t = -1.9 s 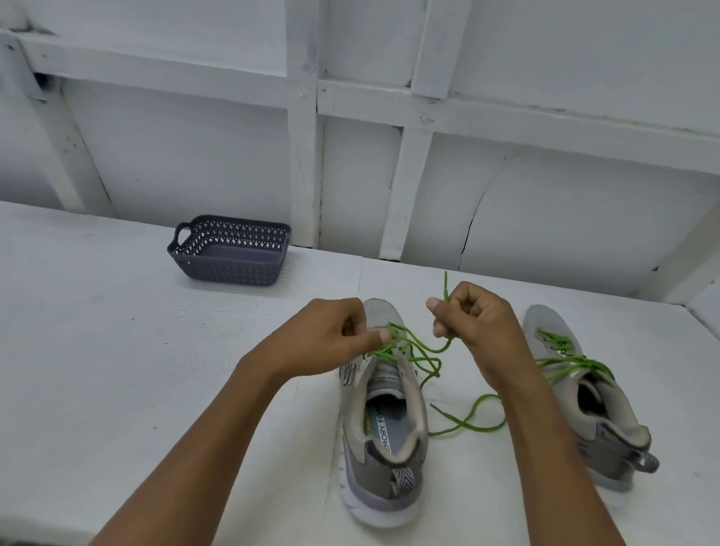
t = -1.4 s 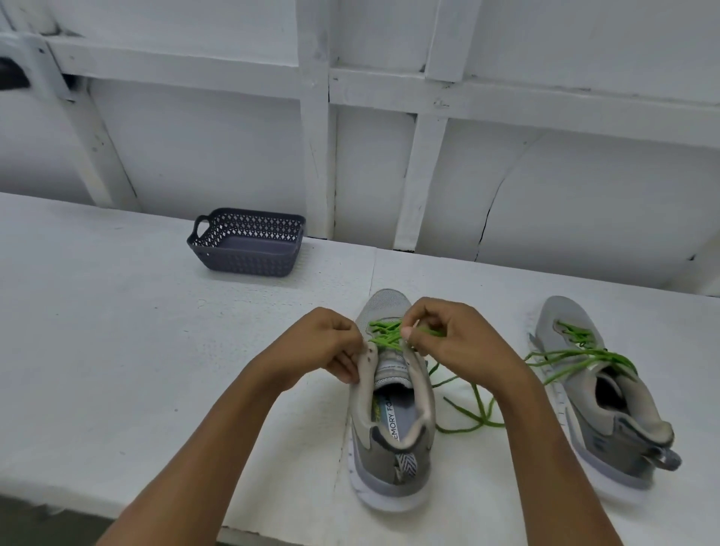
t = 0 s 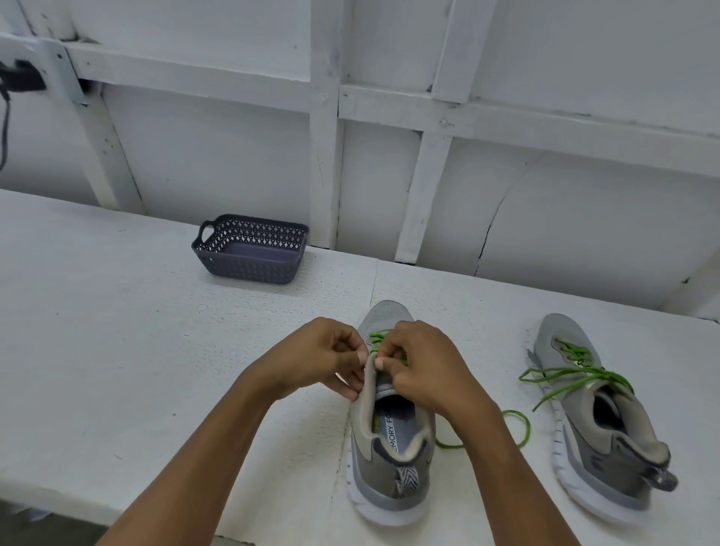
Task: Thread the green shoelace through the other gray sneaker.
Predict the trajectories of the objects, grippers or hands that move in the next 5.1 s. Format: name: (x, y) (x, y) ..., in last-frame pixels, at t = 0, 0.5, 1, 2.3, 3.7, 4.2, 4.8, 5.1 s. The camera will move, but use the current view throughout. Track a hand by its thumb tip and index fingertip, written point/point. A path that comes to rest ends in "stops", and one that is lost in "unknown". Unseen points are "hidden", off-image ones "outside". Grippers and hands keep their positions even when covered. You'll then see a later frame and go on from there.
green shoelace: (382, 343) (393, 349) (396, 351) (392, 349) (387, 348) (388, 347) (385, 345) (390, 348)
left hand: (361, 359)/(364, 364) (325, 299)/(327, 300) (325, 286)/(321, 302) (367, 367)/(368, 365) (368, 353)/(366, 360) (357, 359)/(365, 365) (351, 361)/(357, 364) (316, 345)/(322, 348)
right hand: (374, 355)/(378, 361) (399, 372)/(408, 340) (423, 368)/(430, 352) (407, 350)/(402, 347) (394, 360)/(392, 355) (396, 360)/(394, 358) (394, 361)/(402, 346) (415, 340)/(428, 346)

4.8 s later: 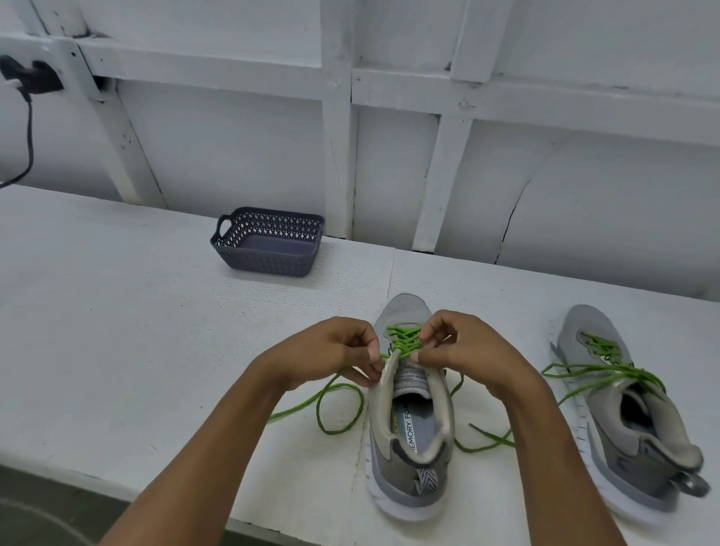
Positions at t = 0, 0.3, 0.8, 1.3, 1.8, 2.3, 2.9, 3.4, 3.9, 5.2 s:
green shoelace: (403, 342) (408, 346) (403, 345) (404, 357) (419, 350) (431, 349) (419, 348) (432, 361) (434, 360) (419, 356)
left hand: (369, 358)/(375, 361) (333, 341)/(340, 345) (290, 405)/(289, 405) (337, 335)/(361, 327) (404, 332)/(399, 334) (420, 354)/(430, 338) (409, 357)/(413, 357) (427, 357)/(426, 360) (430, 364)/(427, 356) (412, 366)/(415, 337)
right hand: (411, 358)/(420, 343) (433, 338)/(446, 344) (417, 360)/(435, 365) (440, 353)/(450, 363) (468, 316)/(433, 336) (443, 333)/(450, 336) (434, 376)/(437, 379) (449, 381)/(446, 383) (447, 373)/(442, 379) (465, 360)/(474, 369)

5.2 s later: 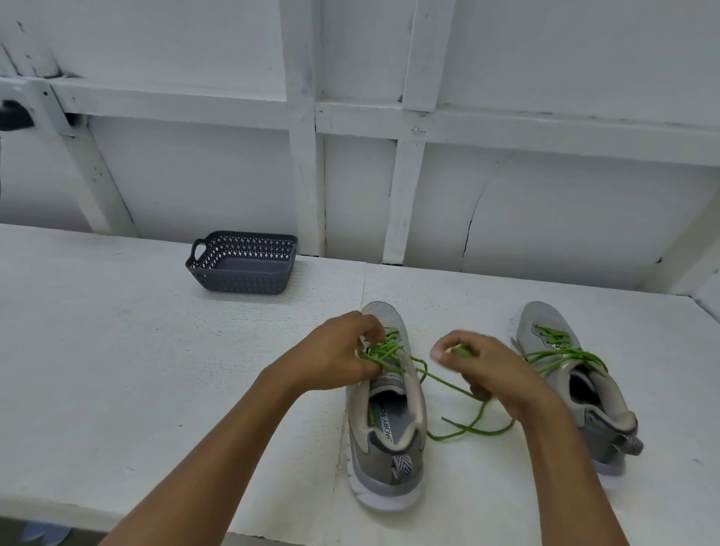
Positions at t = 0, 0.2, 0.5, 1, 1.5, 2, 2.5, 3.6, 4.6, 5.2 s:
green shoelace: (389, 355) (391, 353) (391, 355) (397, 350) (392, 354) (387, 347) (407, 337) (385, 345) (370, 345) (377, 346)
left hand: (384, 365)/(385, 338) (380, 363)/(384, 335) (379, 364)/(387, 337) (396, 362)/(395, 361) (384, 367)/(392, 346) (377, 324)/(384, 328) (453, 263)/(443, 280) (374, 367)/(351, 374) (354, 364)/(355, 375) (319, 308)/(324, 312)
right hand: (430, 355)/(439, 362) (431, 353)/(438, 357) (456, 363)/(458, 369) (413, 364)/(412, 366) (422, 362)/(425, 384) (405, 341)/(423, 368) (462, 239)/(470, 273) (399, 328)/(394, 325) (364, 367)/(368, 360) (378, 379)/(387, 344)

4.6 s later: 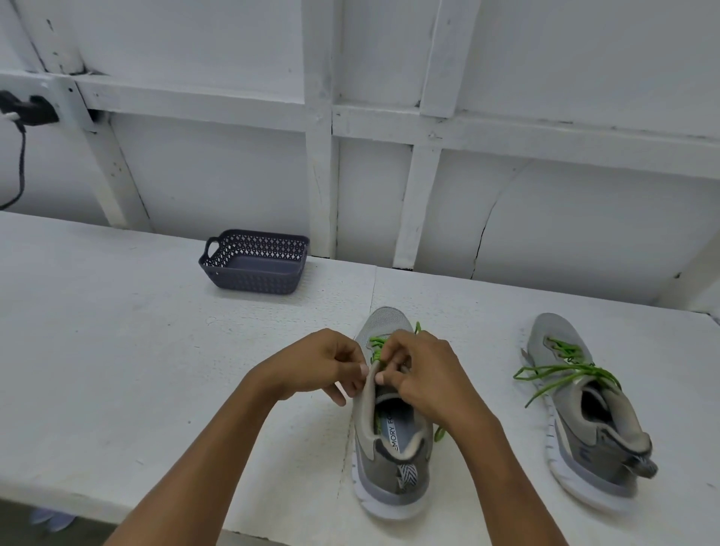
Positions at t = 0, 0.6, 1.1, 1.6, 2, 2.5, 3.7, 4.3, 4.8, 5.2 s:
left hand: (363, 369)/(363, 380) (330, 312)/(335, 316) (347, 323)/(349, 335) (349, 352)/(349, 362) (347, 328)/(332, 340) (362, 373)/(366, 369) (364, 376)/(365, 368) (353, 363)/(353, 379) (363, 372)/(362, 377) (358, 372)/(358, 376)
right hand: (373, 373)/(377, 366) (386, 386)/(397, 351) (429, 366)/(429, 387) (427, 369)/(425, 399) (435, 387)/(443, 407) (394, 374)/(396, 364) (378, 383)/(383, 364) (389, 377)/(408, 355) (414, 374)/(417, 381) (422, 363)/(430, 395)

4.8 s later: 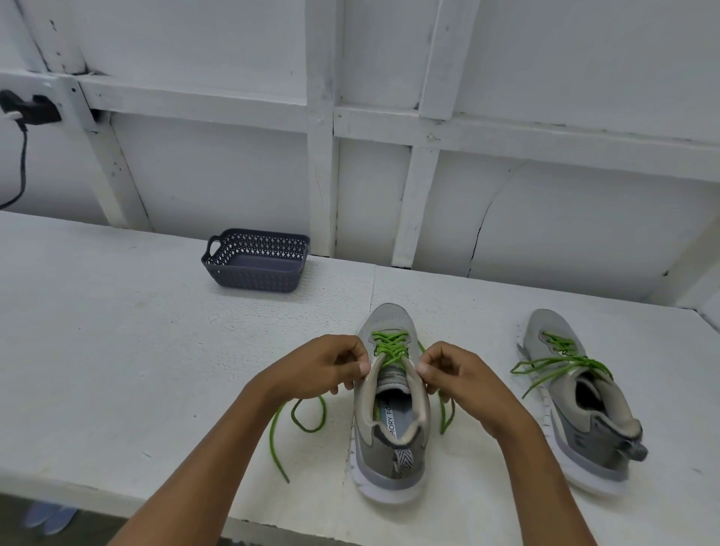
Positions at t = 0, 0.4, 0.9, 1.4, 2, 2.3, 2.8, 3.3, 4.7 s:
green shoelace: (391, 350) (391, 349) (392, 349) (392, 349) (391, 349) (391, 349) (390, 348) (391, 346) (400, 331)
left hand: (366, 365)/(366, 370) (362, 365)/(361, 369) (367, 363)/(363, 375) (357, 347)/(353, 367) (305, 392)/(303, 391) (313, 344)/(322, 338) (337, 318)/(329, 329) (373, 283)/(381, 291) (402, 283)/(415, 277)
right hand: (416, 366)/(418, 373) (423, 356)/(431, 386) (419, 363)/(419, 373) (423, 352)/(436, 377) (426, 371)/(440, 373) (433, 365)/(434, 369) (444, 352)/(435, 340) (425, 292)/(424, 284) (444, 256)/(414, 276)

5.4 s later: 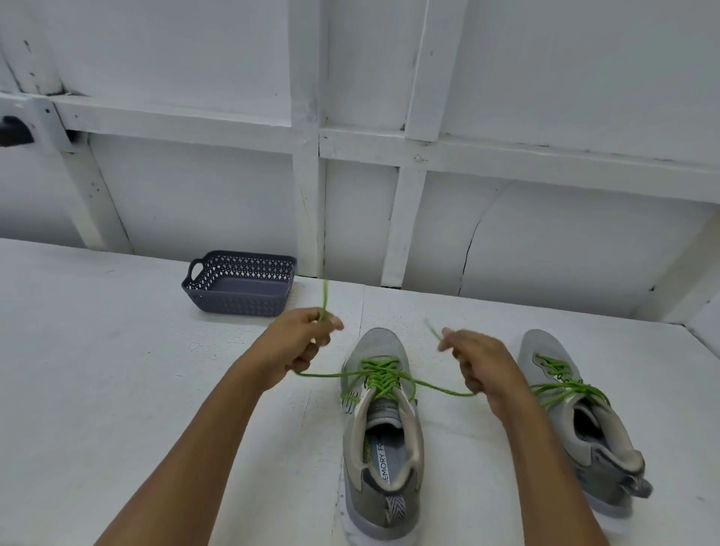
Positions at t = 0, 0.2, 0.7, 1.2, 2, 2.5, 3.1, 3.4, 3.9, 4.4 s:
left hand: (335, 321)/(339, 331) (331, 376)/(322, 367) (360, 385)/(358, 389) (357, 352)/(357, 380) (358, 356)/(362, 367) (371, 374)/(376, 368) (365, 366)/(364, 375) (369, 374)/(364, 369) (366, 376)/(355, 379) (376, 373)/(370, 385)
right hand: (443, 333)/(442, 354) (429, 400)/(435, 416) (414, 375)/(416, 383) (432, 348)/(445, 383) (405, 362)/(401, 368) (394, 381)/(389, 372) (403, 370)/(399, 378) (393, 376)/(396, 373) (406, 389)/(414, 392) (391, 382)/(389, 383)

